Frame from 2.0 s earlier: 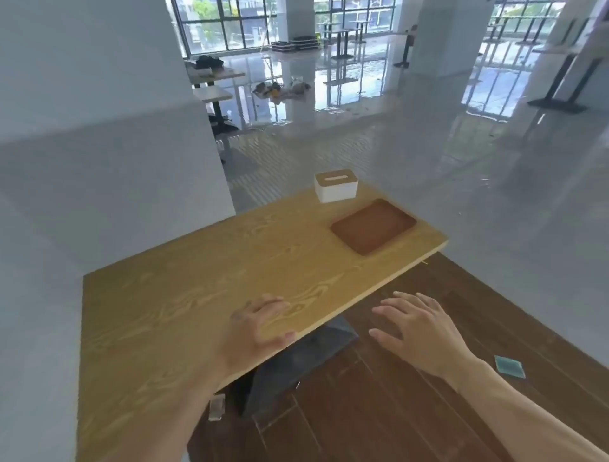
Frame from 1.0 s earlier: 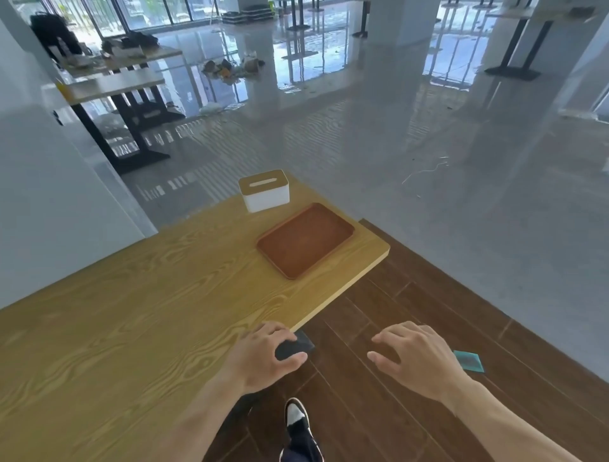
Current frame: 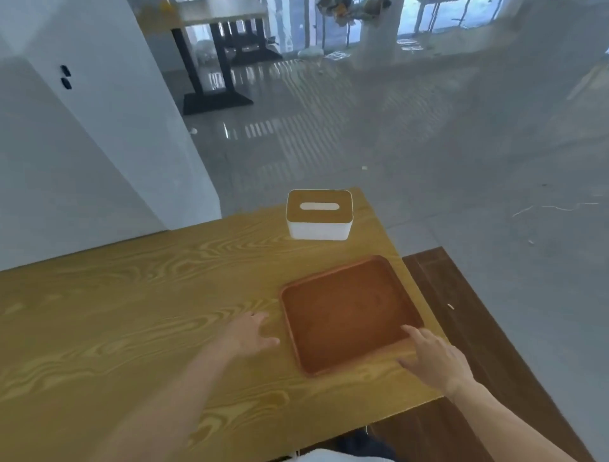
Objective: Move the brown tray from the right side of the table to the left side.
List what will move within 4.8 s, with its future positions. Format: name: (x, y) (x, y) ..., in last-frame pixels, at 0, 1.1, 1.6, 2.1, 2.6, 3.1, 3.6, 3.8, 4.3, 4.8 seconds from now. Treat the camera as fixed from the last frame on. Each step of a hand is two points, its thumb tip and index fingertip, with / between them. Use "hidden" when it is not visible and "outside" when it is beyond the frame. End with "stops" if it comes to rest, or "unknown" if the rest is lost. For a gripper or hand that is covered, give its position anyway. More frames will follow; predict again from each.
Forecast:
brown wooden tray: (349, 313) (351, 311) (280, 314) (121, 427) outside (15, 413) (90, 329) (111, 310) (125, 298) (118, 296)
left hand: (279, 340)/(266, 313) (286, 332)/(275, 287) (218, 363)/(183, 319) outside outside outside (0, 357)/outside (34, 324)/(43, 288) (64, 302)/(74, 272) (55, 342)/(53, 314)
right hand: (394, 353)/(403, 320) (410, 341)/(412, 300) (351, 323)/(338, 279) (215, 401)/(197, 344) outside/(81, 413) (117, 391)/(111, 340) (148, 352)/(160, 306) (151, 338)/(175, 297) (154, 324)/(175, 290) (157, 327)/(183, 290)

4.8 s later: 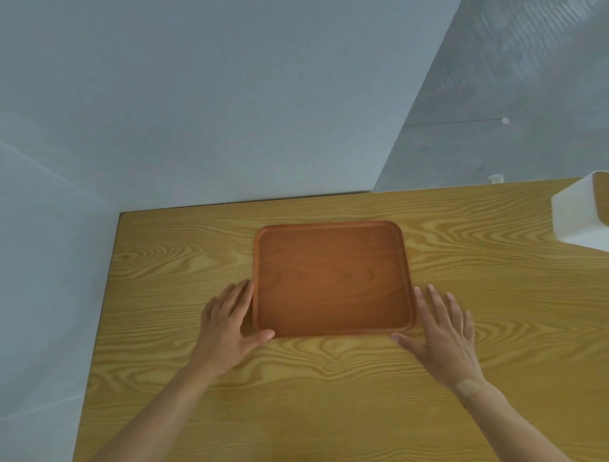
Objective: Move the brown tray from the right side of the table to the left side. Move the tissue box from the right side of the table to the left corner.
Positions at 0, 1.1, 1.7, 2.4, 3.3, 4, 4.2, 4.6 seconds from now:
brown wooden tray: (332, 278) (329, 243) stops
left hand: (273, 329)/(250, 282) (274, 301)/(245, 255) (333, 317)/(310, 282) outside/(558, 445) outside outside outside outside
right hand: (394, 334)/(420, 288) (385, 287)/(407, 244) (462, 325)/(455, 298) outside outside outside outside outside

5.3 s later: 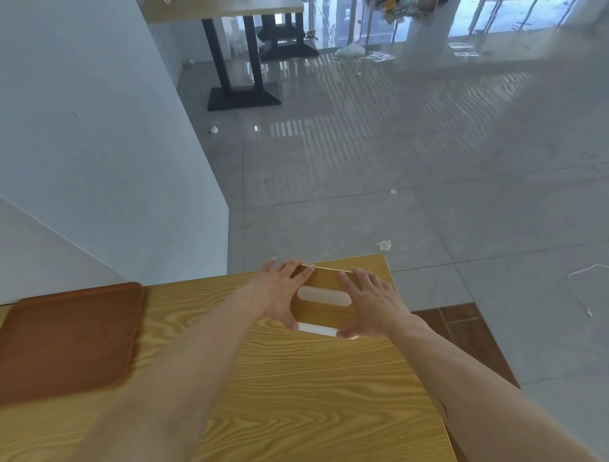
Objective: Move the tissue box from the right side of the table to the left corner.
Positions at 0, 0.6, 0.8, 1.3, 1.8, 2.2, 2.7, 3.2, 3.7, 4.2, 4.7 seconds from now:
white tissue box with wooden lid: (324, 300) (320, 332) (312, 360) (255, 427) outside outside outside outside outside outside outside
left hand: (299, 328)/(312, 262) (297, 389)/(297, 299) (291, 431)/(284, 328) outside/(211, 405) outside outside outside outside outside outside outside
right hand: (337, 335)/(341, 267) (347, 385)/(336, 297) (346, 423)/(328, 323) outside/(258, 391) outside outside outside outside outside outside outside

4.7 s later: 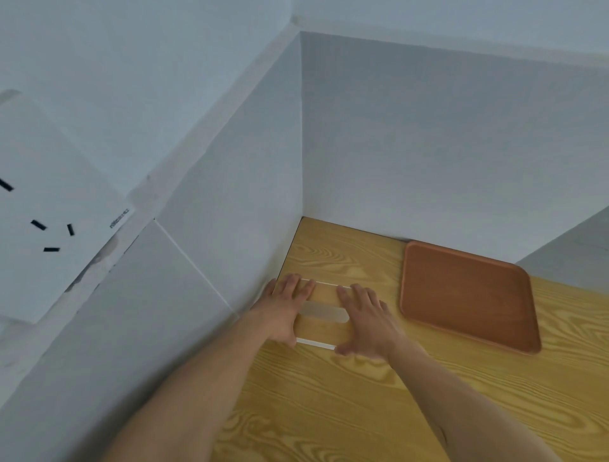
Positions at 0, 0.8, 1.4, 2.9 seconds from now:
white tissue box with wooden lid: (322, 314) (323, 310) (322, 296) (329, 225)
left hand: (292, 343)/(312, 276) (308, 370)/(308, 320) (310, 351)/(307, 308) (319, 260)/(317, 231)
right hand: (335, 350)/(341, 283) (340, 375)/(347, 333) (339, 358)/(341, 318) (344, 268)/(341, 237)

